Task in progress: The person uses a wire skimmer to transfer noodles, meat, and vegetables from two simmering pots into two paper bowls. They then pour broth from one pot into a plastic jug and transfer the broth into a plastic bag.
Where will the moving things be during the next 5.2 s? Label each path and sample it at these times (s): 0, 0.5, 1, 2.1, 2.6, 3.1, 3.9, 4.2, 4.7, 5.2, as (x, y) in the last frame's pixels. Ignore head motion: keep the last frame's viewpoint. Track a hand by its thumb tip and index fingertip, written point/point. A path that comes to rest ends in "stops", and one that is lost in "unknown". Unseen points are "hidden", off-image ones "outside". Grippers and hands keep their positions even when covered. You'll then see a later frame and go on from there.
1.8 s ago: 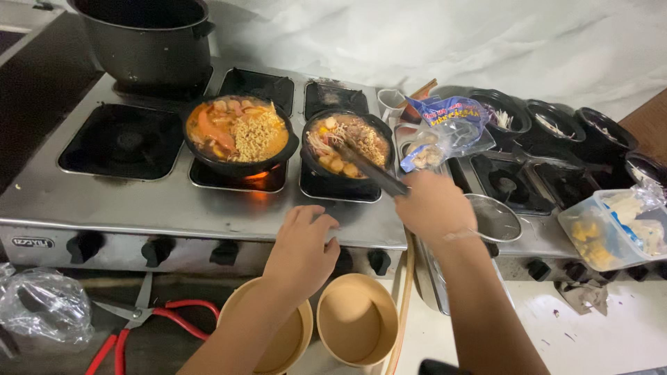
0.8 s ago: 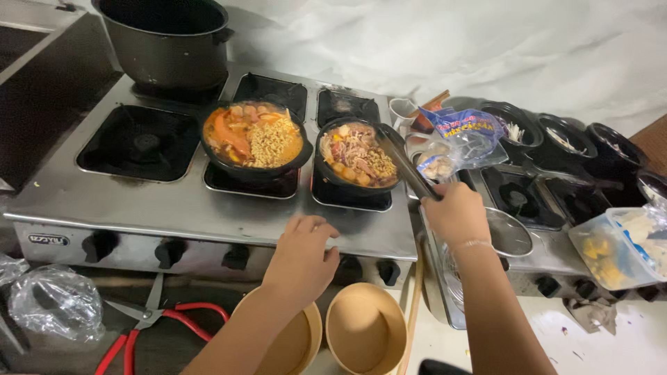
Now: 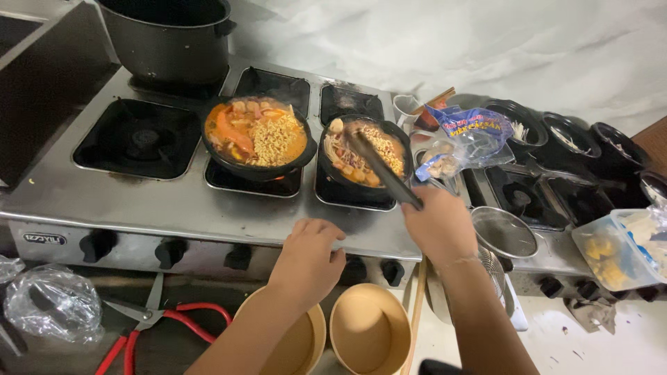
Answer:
metal tongs: (385, 171) (405, 218) (437, 321) (434, 271) (303, 162) (321, 155) (305, 156) (285, 155) (291, 159) (289, 168)
left hand: (337, 252)/(339, 239) (341, 278)/(339, 272) (343, 270)/(330, 276) (335, 269)/(324, 261) (329, 269)/(322, 261) (282, 267)/(282, 259) (284, 237)/(285, 228) (283, 233)/(284, 222) (276, 240)/(278, 230) (294, 253)/(296, 244)
right hand: (404, 206)/(409, 194) (419, 265)/(433, 246) (441, 359)/(446, 343) (452, 333)/(448, 300) (329, 195)/(328, 185) (345, 179)/(347, 172) (317, 177)/(323, 170) (303, 184)/(310, 172) (308, 197)/(315, 183) (306, 196)/(307, 174)

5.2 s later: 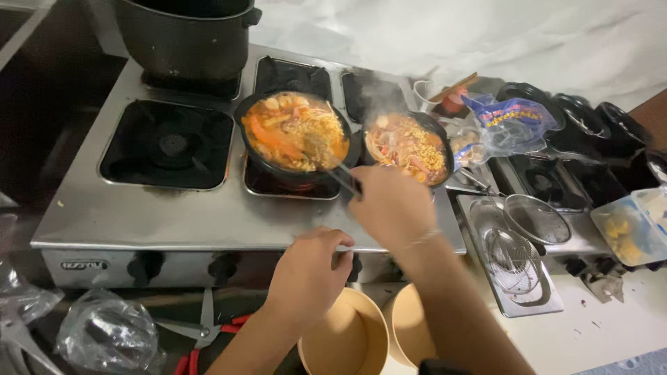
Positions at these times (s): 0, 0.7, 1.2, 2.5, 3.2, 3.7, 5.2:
metal tongs: (336, 170) (399, 214) (312, 174) (513, 263) (564, 265) (337, 155) (505, 256)
left hand: (347, 257)/(345, 247) (357, 263)/(355, 256) (337, 267)/(334, 258) (433, 279)/(428, 272) (433, 279)/(426, 270) (324, 270)/(320, 261) (397, 279)/(392, 273)
right hand: (358, 199)/(353, 175) (398, 257)/(396, 236) (346, 196)/(342, 186) (481, 304)/(488, 287) (497, 300)/(506, 279) (340, 168)/(340, 158) (481, 289)/(488, 274)

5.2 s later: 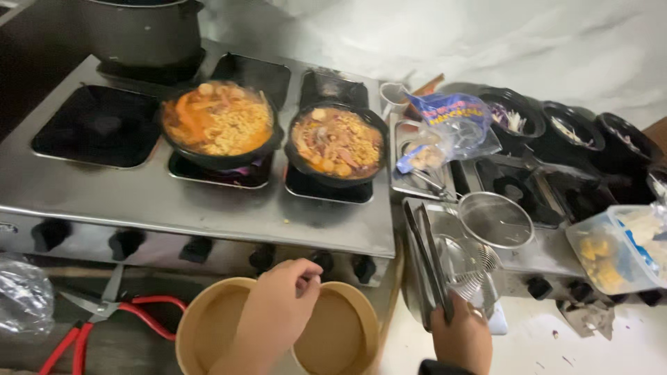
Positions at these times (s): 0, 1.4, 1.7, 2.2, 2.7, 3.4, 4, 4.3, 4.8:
metal tongs: (429, 262) (440, 279) stops
wire skimmer: (464, 268) (620, 336) (666, 328) (555, 87) (500, 106) (410, 82) (343, 130) (342, 107) (364, 131)
brown paper bowl marked TC: (337, 331) (337, 331) (337, 331) (337, 331) (337, 331) (325, 243) (287, 194) (284, 196) (279, 202)
left hand: (317, 278)/(316, 271) (393, 295)/(393, 288) (464, 281)/(492, 230) (422, 242)/(406, 225) (284, 346)/(268, 354) (275, 261)/(288, 267) (256, 205)/(267, 227) (254, 206)/(266, 228) (249, 210)/(263, 234)
right hand: (440, 307)/(451, 291) (647, 292)/(634, 299) outside (450, 258)/(447, 259) (470, 263)/(460, 273) (465, 236)/(469, 221) (440, 171)/(439, 162) (452, 157)/(449, 146) (462, 170)/(481, 186)

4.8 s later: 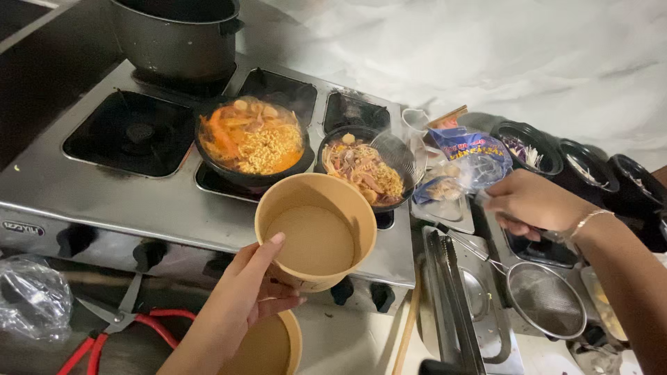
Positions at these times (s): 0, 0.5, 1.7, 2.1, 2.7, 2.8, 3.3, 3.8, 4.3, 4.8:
wire skimmer: (392, 158) (384, 170) (367, 166) (392, 155) (426, 81) (424, 76) (404, 101) (393, 134) (461, 124) (416, 92)
brown paper bowl marked TC: (316, 230) (310, 234) (293, 224) (309, 192) (362, 129) (373, 117) (400, 128) (410, 148) (393, 216) (424, 155)
clump of instant noodles: (377, 175) (367, 175) (362, 164) (388, 156) (415, 79) (411, 78) (391, 120) (384, 147) (356, 200) (383, 132)
left hand: (276, 230)/(284, 253) (277, 234)/(273, 253) (272, 229)/(250, 244) (291, 194)/(262, 203) (358, 108)/(330, 121) (365, 97)/(328, 118) (366, 118)/(347, 137) (361, 137)/(340, 152) (327, 185)/(329, 200) (352, 96)/(323, 134)
right hand: (483, 203)/(502, 221) (451, 234)/(465, 256) (445, 234)/(425, 238) (471, 227)/(450, 229) (520, 158)/(518, 184) (523, 163)/(506, 177) (506, 229)/(511, 213) (522, 256)/(527, 218) (540, 274)/(529, 282) (497, 195)/(491, 217)

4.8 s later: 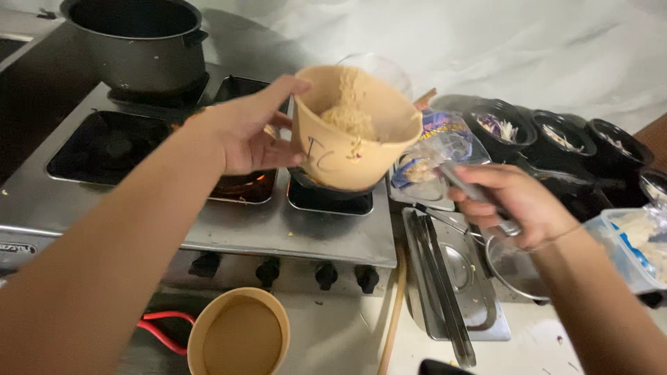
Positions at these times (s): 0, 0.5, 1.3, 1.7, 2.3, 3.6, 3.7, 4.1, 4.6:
wire skimmer: (373, 78) (413, 36) (405, 58) (435, 35) (348, 94) (436, 93) (414, 106) (421, 80) (420, 65)
brown paper bowl marked TC: (354, 127) (359, 137) (390, 157) (346, 134) (334, 163) (342, 120) (345, 122) (338, 135) (340, 136)
clump of instant noodles: (348, 121) (353, 132) (383, 156) (345, 133) (331, 160) (341, 116) (345, 118) (337, 134) (337, 137)
left hand: (308, 88)/(292, 129) (321, 112)/(316, 140) (353, 121)/(343, 152) (307, 100)/(298, 130) (300, 106)/(287, 156) (303, 104)/(308, 131) (305, 111)/(310, 135) (297, 127)/(300, 143) (304, 137)/(308, 153)
right hand: (462, 168)/(459, 189) (524, 182)/(520, 161) (499, 177)/(482, 182) (506, 175)/(490, 182) (436, 189)/(420, 203) (476, 206)/(466, 229) (458, 223)/(449, 234) (482, 208)/(470, 230) (488, 218)/(482, 191)

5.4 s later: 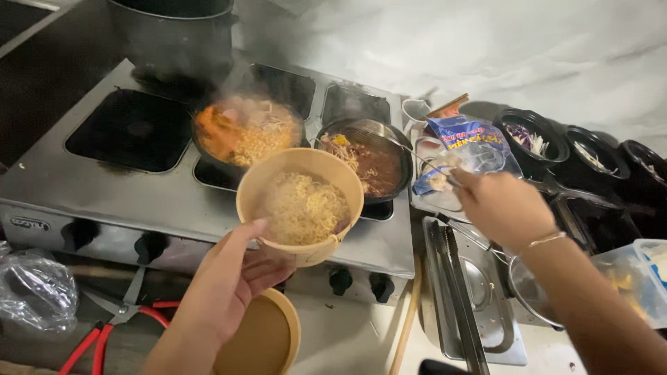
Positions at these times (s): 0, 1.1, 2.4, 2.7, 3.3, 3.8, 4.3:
wire skimmer: (373, 138) (369, 161) (370, 141) (362, 149) (359, 156) (380, 132) (442, 42)
brown paper bowl marked TC: (300, 205) (286, 211) (285, 207) (278, 207) (288, 188) (303, 163) (364, 121)
clump of instant noodles: (301, 207) (284, 214) (282, 211) (276, 210) (282, 189) (295, 164) (356, 117)
scoop of meat and vegetables: (342, 154) (342, 159) (352, 158) (343, 161) (343, 155) (376, 132) (417, 51)
left hand: (254, 220)/(270, 231) (243, 224)/(260, 233) (241, 217)/(250, 228) (235, 222)/(246, 228) (262, 197)/(242, 205) (272, 173)/(258, 181) (347, 117)/(324, 132)
right hand: (459, 190)/(455, 172) (436, 226)/(433, 240) (393, 230)/(395, 238) (391, 236)/(385, 255) (399, 225)/(390, 233) (453, 210)/(433, 213) (542, 157)/(503, 162)

